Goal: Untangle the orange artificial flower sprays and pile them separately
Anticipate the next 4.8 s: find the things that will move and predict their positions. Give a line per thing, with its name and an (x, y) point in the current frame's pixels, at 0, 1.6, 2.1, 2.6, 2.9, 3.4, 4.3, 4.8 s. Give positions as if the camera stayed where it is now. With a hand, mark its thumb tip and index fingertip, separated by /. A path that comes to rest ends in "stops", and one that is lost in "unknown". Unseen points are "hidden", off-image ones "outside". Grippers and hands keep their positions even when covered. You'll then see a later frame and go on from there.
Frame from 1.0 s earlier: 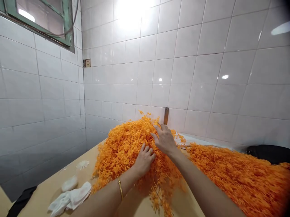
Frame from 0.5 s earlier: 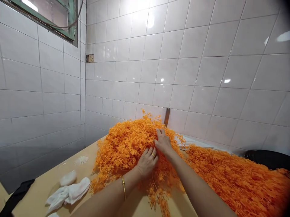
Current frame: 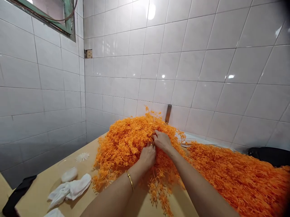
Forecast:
tangled heap of orange flower sprays: (132, 143) hidden hidden (135, 136) (136, 139) (140, 137) stops
orange artificial flower spray: hidden (172, 182) (173, 195) (174, 210) (174, 212) outside (168, 198) (171, 194)
orange artificial flower spray: (159, 190) (189, 197) outside outside outside outside outside outside
right hand: (154, 135)/(154, 135) (202, 216)/outside unknown

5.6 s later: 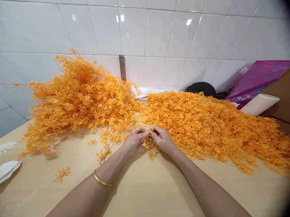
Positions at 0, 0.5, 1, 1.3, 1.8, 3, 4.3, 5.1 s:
orange artificial flower spray: (119, 136) (117, 136) (115, 136) (113, 136) stops
orange artificial flower spray: (152, 145) (152, 146) (156, 144) (155, 141) (157, 138) (154, 145) (153, 141) (153, 142)
left hand: (150, 134)/(148, 134) (152, 139)/(151, 135) (149, 137)/(148, 132) (148, 133)/(145, 130) (153, 138)/(150, 138) (153, 137)/(150, 138) (153, 137)/(150, 138) (154, 141)/(152, 142)

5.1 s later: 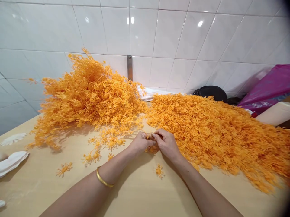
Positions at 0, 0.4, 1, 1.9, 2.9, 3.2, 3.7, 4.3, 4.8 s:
orange artificial flower spray: (156, 145) (169, 142) (162, 140) (167, 136) (172, 140) (167, 140) (156, 140) (161, 145) (165, 148)
left hand: (158, 144)/(155, 145) (157, 146)/(156, 146) (157, 143)/(155, 143) (144, 131)/(145, 132) (143, 127)/(141, 134) (142, 127)/(148, 128) (142, 126)/(147, 127) (144, 130)/(143, 127) (153, 137)/(152, 134)
right hand: (154, 135)/(153, 139) (168, 124)/(168, 128) (157, 129)/(163, 139) (169, 121)/(170, 126) (170, 126)/(174, 134) (162, 131)/(164, 130) (147, 141)/(149, 142) (150, 139)/(149, 138) (153, 140)/(153, 143)

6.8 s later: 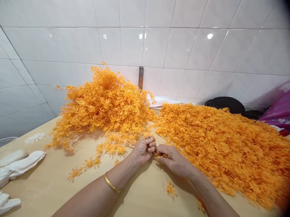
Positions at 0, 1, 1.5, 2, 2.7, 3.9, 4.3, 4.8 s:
orange artificial flower spray: (119, 145) (122, 144) (125, 145) (129, 143) (132, 144) (142, 141) (141, 143) (143, 141)
orange artificial flower spray: (174, 169) (187, 164) (186, 163) hidden hidden hidden hidden hidden
left hand: (154, 138)/(150, 140) (158, 156)/(155, 155) (164, 152)/(157, 155) (162, 157)/(160, 155) (157, 147)/(157, 147) (159, 150)/(157, 153) (159, 152)/(162, 151) (157, 151)/(160, 149)
right hand: (160, 160)/(162, 164) (176, 148)/(179, 145) (176, 141)/(172, 142) (153, 140)/(156, 144) (155, 139)/(157, 142) (174, 129)/(172, 137) (160, 136)/(155, 141) (162, 135)/(164, 143)

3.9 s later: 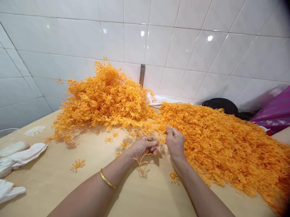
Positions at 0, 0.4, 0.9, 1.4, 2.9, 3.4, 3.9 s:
left hand: (159, 144)/(157, 147) (160, 146)/(162, 145) (157, 145)/(159, 143) (155, 136)/(154, 142) (158, 140)/(157, 142) stops
right hand: (174, 125)/(171, 133) (161, 131)/(156, 136) (162, 130)/(164, 138) (158, 135)/(156, 137) unknown

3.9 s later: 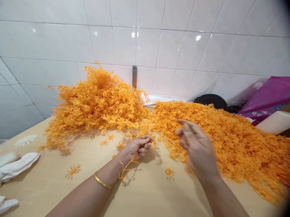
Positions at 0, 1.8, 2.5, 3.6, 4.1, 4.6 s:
left hand: (150, 140)/(152, 141) (147, 135)/(146, 142) (153, 139)/(152, 152) (132, 127)/(137, 133) (152, 141)/(151, 140) (151, 141)/(151, 141)

